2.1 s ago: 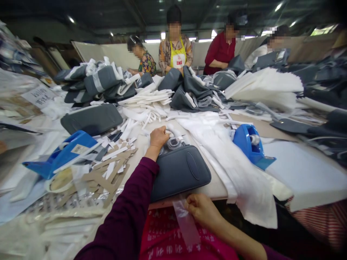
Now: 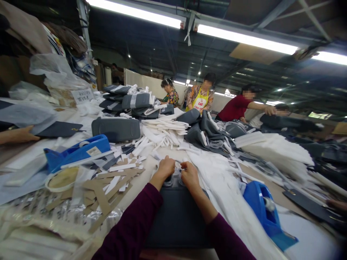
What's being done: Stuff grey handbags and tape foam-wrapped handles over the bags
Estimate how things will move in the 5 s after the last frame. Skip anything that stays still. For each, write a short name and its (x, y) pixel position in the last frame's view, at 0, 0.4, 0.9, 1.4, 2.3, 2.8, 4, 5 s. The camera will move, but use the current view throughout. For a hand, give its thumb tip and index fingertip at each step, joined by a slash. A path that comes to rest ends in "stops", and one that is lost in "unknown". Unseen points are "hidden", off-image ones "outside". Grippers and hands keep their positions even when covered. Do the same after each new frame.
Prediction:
translucent wrapping strip: (178, 168) (180, 165) (180, 168) (179, 176) (184, 181) (184, 190) (184, 196) (188, 215)
left hand: (172, 167)/(174, 168) (180, 160)/(179, 160) (175, 161)/(177, 160) (175, 181)/(180, 173) (182, 190)/(183, 192) (180, 197)/(189, 197) (184, 230)/(191, 215) (181, 222)/(192, 215)
right hand: (185, 172)/(180, 165) (180, 170)/(179, 167) (179, 172)/(178, 173) (183, 179)/(178, 181) (193, 187)/(186, 184) (192, 188)/(181, 183) (190, 194)/(184, 193) outside

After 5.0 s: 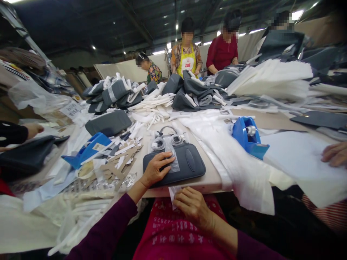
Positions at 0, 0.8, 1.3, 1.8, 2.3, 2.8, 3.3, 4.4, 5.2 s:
translucent wrapping strip: (173, 160) (170, 161) (169, 158) (168, 156) (171, 161) (171, 157) (171, 155) (169, 161) (172, 170)
left hand: (170, 166)/(176, 159) (169, 169)/(175, 161) (166, 176)/(172, 171) (169, 176)/(173, 168) (169, 177)/(175, 169) (169, 177)/(175, 168) (168, 176)/(175, 168) (167, 176)/(173, 168) (167, 177)/(175, 170)
right hand: (177, 204)/(174, 208) (172, 164)/(170, 169) (172, 162)/(172, 165) (171, 161)/(172, 163) (189, 152)/(184, 152) (261, 131)/(262, 131) (270, 143)/(274, 139) (177, 161)/(179, 165) (165, 163)/(167, 161)

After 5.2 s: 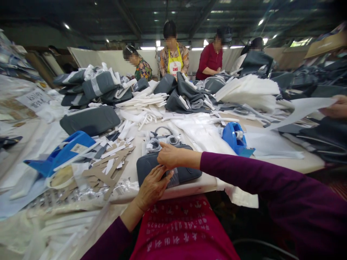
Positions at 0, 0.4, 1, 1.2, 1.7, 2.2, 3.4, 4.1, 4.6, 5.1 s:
grey handbag: (167, 165) (167, 165) (167, 165) (167, 165) (164, 168) (163, 176) (183, 161) (188, 159) stops
translucent wrapping strip: (172, 173) (173, 176) (169, 160) (168, 162) (168, 165) (166, 173) (174, 162) (182, 153) (186, 153) (185, 155)
left hand: (167, 180)/(175, 173) (167, 179)/(175, 174) (166, 181)/(176, 174) (167, 183)/(177, 176) (146, 165)/(139, 155) (143, 169)/(139, 161) (197, 147)/(192, 151) (193, 145)/(192, 150) stops
right hand: (165, 166)/(165, 164) (163, 166)/(163, 168) (167, 135)/(164, 134) (174, 137)/(173, 130) (178, 153)/(184, 142) (180, 161)/(185, 149) (211, 161)/(204, 157) (207, 160)/(202, 154) (195, 159)/(196, 149) (201, 163)/(200, 153)

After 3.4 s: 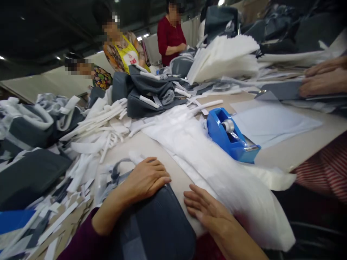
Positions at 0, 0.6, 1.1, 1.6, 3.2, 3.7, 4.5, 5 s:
grey handbag: (152, 220) (163, 208) (161, 209) (159, 218) (149, 210) (147, 221) (143, 245) (157, 228)
translucent wrapping strip: (132, 238) (143, 212) (146, 214) (142, 225) (148, 227) (145, 238) outside (141, 247)
white foam sheet: hidden hidden hidden hidden hidden (65, 157) (107, 106) (205, 212)
left hand: (171, 178)/(169, 182) (167, 174)/(169, 180) (166, 176)/(168, 183) (163, 180)/(163, 192) (177, 191)/(168, 195) unknown
right hand: (197, 209)/(188, 187) (193, 197)/(186, 178) (174, 201)/(175, 174) (182, 219)/(178, 188) unknown

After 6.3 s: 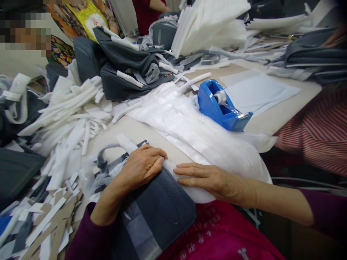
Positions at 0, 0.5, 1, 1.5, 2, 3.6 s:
grey handbag: (151, 208) (151, 211) (148, 214) (147, 216) (147, 213) outside
translucent wrapping strip: (138, 228) (139, 231) (134, 234) (131, 237) (132, 233) outside
white foam sheet: (187, 182) (187, 187) (171, 171) hidden hidden hidden
left hand: (163, 159)/(166, 164) (163, 158)/(163, 168) (161, 160)/(163, 166) (160, 159)/(159, 167) (166, 159)/(162, 167) unknown
right hand: (195, 187)/(175, 184) (192, 185)/(181, 191) (178, 183)/(177, 177) (170, 176)/(172, 175) (168, 188)/(173, 186) outside

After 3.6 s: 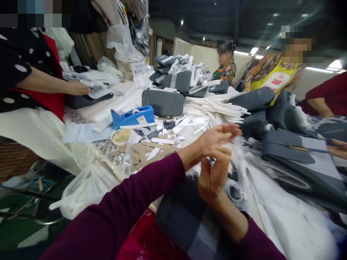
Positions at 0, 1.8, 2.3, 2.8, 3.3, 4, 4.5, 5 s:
grey handbag: (198, 220) (193, 183) (209, 183) (208, 176) (202, 184) (187, 202) (186, 210) (191, 218)
translucent wrapping strip: (206, 235) hidden hidden hidden hidden hidden (194, 215) (195, 235)
white foam sheet: hidden hidden hidden (213, 116) (216, 102) (126, 202) (150, 213) (150, 206)
right hand: (202, 160)/(200, 156) (168, 172)/(176, 180) (168, 171)/(177, 175) (168, 159)/(171, 169) unknown

